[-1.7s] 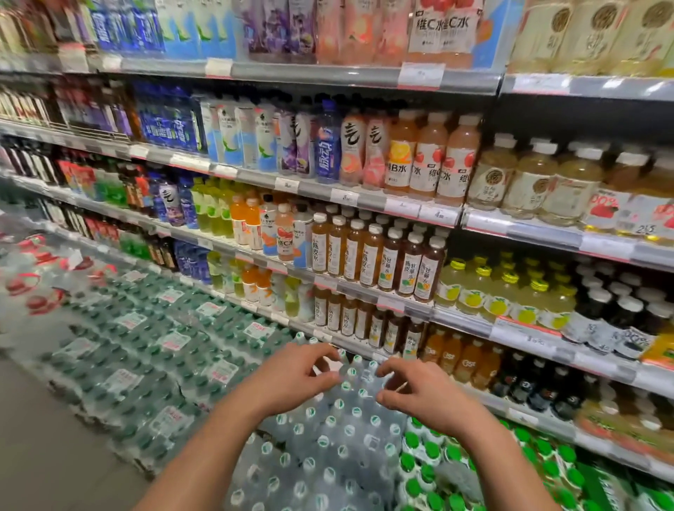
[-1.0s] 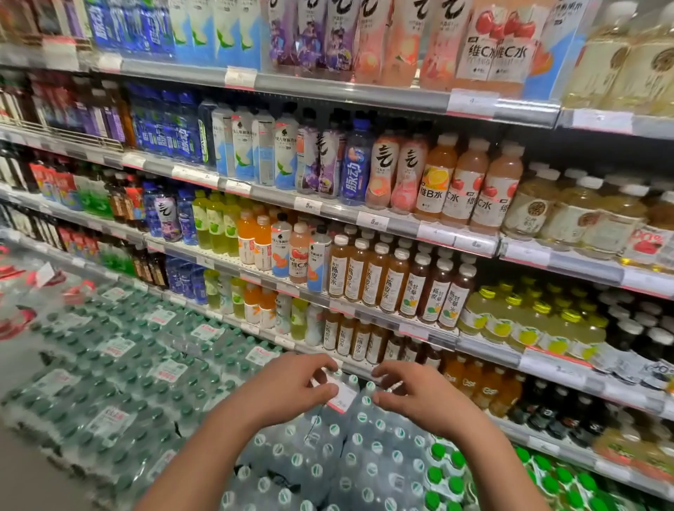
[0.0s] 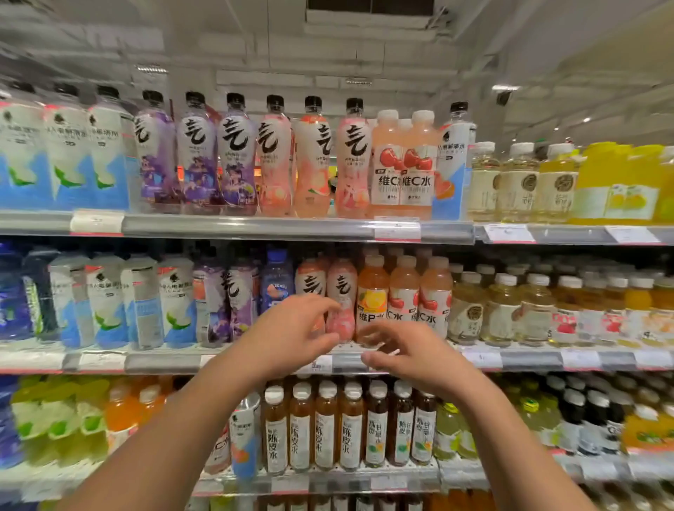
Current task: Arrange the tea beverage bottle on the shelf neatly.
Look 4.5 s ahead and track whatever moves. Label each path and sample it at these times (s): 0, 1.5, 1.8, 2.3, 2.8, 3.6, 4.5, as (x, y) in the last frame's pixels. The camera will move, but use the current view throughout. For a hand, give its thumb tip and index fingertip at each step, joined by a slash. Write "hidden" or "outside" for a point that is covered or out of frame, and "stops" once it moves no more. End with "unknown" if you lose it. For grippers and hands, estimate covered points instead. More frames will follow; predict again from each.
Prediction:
white and blue grapefruit electrolyte bottle with black cap: (453, 163) (455, 160) (453, 158) (440, 158) (367, 275) (233, 365) (241, 417)
pink cherry vitamin C water bottle with white cap: (218, 453) (218, 453) (218, 453) (218, 453) (218, 453) (218, 453) (205, 436)
left hand: (341, 334)/(343, 303) (358, 276)/(357, 227) (360, 274)/(358, 226) (356, 277)/(356, 228) (295, 347)/(301, 331) (129, 434)/(142, 416) (206, 422)/(208, 398)
right hand: (359, 355)/(356, 331) (433, 151)/(482, 127) (431, 160)/(468, 131) (424, 181)/(459, 131) (348, 277)/(373, 231) (216, 377)/(238, 331) (232, 430)/(244, 374)

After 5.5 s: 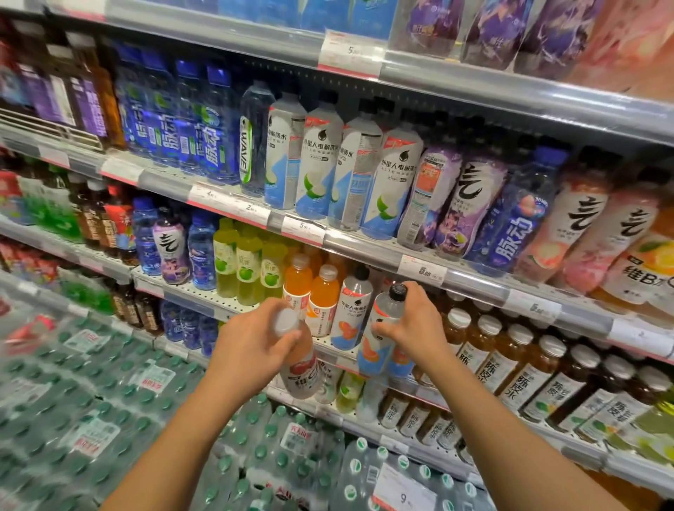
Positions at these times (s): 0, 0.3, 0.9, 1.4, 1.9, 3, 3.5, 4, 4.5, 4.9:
pink cherry vitamin C water bottle with white cap: (297, 356) (294, 360) (294, 364) (311, 372) (325, 387) (495, 416) outside outside outside outside
left hand: (301, 327)/(288, 302) (298, 333)/(286, 307) (301, 337)/(292, 314) (320, 346)/(311, 321) (336, 362)/(329, 336) (538, 401)/(532, 370) outside outside outside outside
right hand: (372, 326)/(396, 289) (370, 328)/(388, 295) (370, 317)/(390, 280) (397, 323)/(409, 301) (413, 326)/(425, 310) (489, 435)/(498, 393) outside outside outside outside

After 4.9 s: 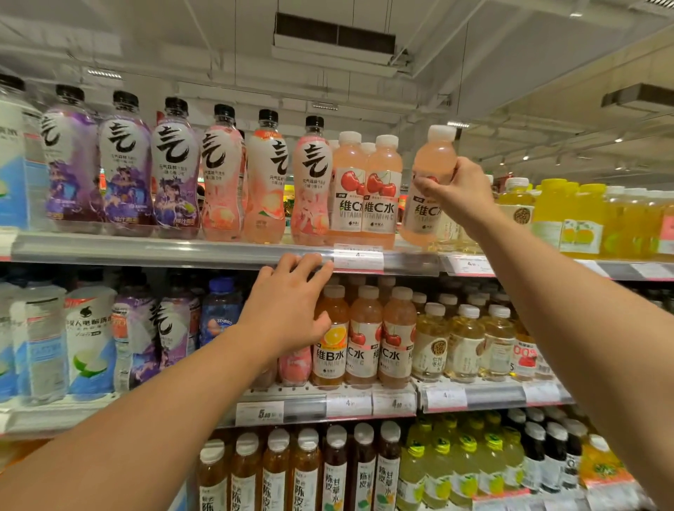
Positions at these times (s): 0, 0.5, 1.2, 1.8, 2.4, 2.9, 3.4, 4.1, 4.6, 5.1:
pink cherry vitamin C water bottle with white cap: (430, 188) (417, 194) stops
blue Mizone peach drink bottle: (219, 311) (219, 311) (219, 311) (219, 311) (219, 311) (219, 311) (219, 311) (214, 334) (201, 340) (162, 354)
left hand: (329, 309)/(328, 257) (328, 310)/(328, 258) (330, 311)/(330, 260) (309, 451)/(311, 426) outside outside (60, 505)/(85, 421) (72, 504)/(87, 431) (70, 500)/(91, 440) (71, 491)/(90, 442)
right hand: (413, 179)/(435, 170) (406, 204)/(429, 184) (410, 228)/(422, 222) (366, 372)/(363, 351) outside outside (155, 391)/(180, 346) (181, 315)/(225, 290) (172, 327)/(206, 301) (129, 350)/(168, 316)

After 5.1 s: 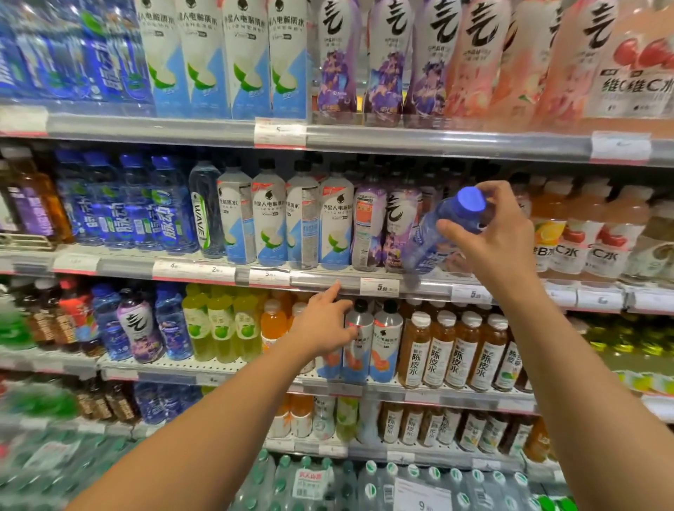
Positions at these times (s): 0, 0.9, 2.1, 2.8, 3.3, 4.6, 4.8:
blue Mizone peach drink bottle: (442, 232) (313, 323) (186, 311) (120, 326) (130, 328) (139, 324) (139, 324)
purple grape sparkling water bottle with black cap: (139, 327) (139, 327) (139, 327) (49, 346) (34, 353) (176, 371) (220, 367)
left hand: (359, 327)/(352, 299) (192, 358)/(190, 336) (143, 312)/(133, 298) (40, 329)/(18, 319) (24, 332)/(1, 324) (176, 331)/(163, 317) (223, 332)/(214, 315)
right hand: (439, 223)/(469, 196) (312, 313)/(330, 286) (163, 303)/(185, 281) (102, 325)/(117, 302) (111, 320)/(128, 297) (156, 381)/(176, 346) (203, 381)/(222, 343)

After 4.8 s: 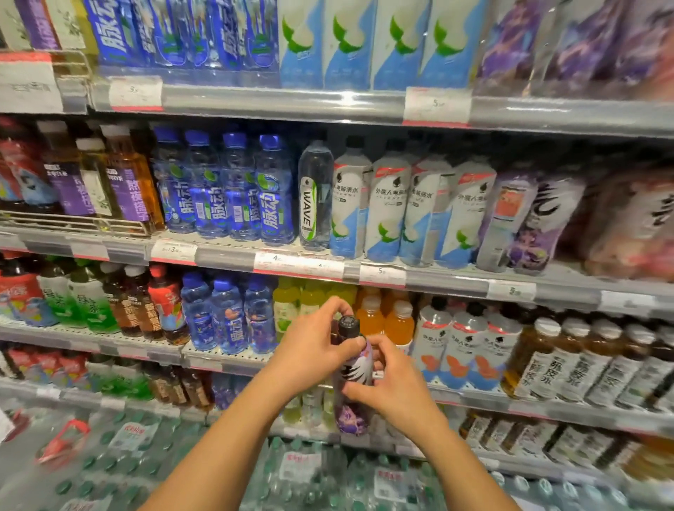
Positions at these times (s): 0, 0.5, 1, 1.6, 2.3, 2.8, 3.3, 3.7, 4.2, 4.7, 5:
purple grape sparkling water bottle with black cap: (354, 377) (513, 380) (657, 297) (649, 219) (601, 221) (594, 220) stops
left hand: (365, 341)/(352, 320) (512, 300)/(504, 294) (524, 326)/(509, 277) (511, 332)/(501, 280) (508, 330)/(500, 277) (507, 332)/(497, 280) (505, 332)/(495, 281) (504, 337)/(495, 285) (495, 453)/(482, 425) outside/(396, 492) outside/(356, 491)
right hand: (343, 394)/(356, 351) (496, 383)/(521, 346) (640, 300)/outside (637, 221)/outside (602, 211)/(644, 204) (606, 208)/(650, 181) (606, 253)/(645, 219) (625, 371)/(621, 344) (590, 498)/(584, 484) outside (455, 490)/(456, 454)

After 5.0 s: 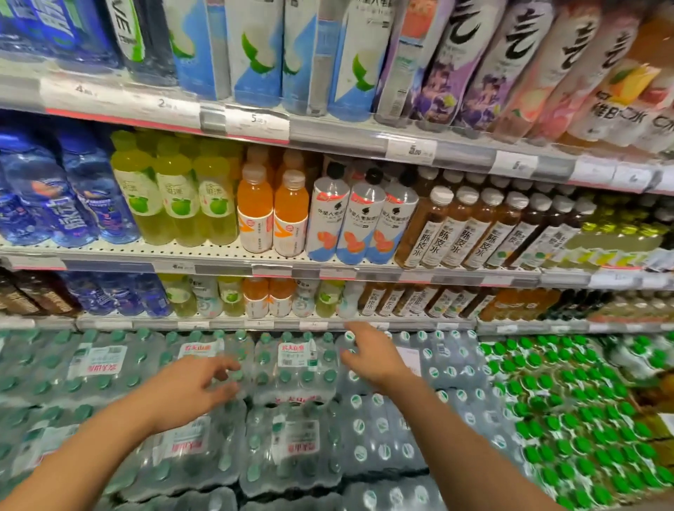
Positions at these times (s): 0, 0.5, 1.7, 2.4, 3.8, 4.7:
green plum drink bottle: (329, 297) (329, 297) (330, 306) (328, 341) (277, 339) (215, 300)
white drink bottle with white cap: (206, 296) (206, 296) (206, 296) hidden (169, 321) (98, 378)
left hand: (243, 385)/(241, 368) (244, 386)/(243, 372) (208, 341)/(210, 320) (208, 315)/(200, 284) (163, 324)/(163, 310) (85, 377)/(79, 355)
right hand: (341, 350)/(346, 320) (334, 306)/(342, 288) (333, 312)/(335, 303) (340, 338)/(348, 331) (283, 333)/(290, 325) (207, 300)/(209, 291)

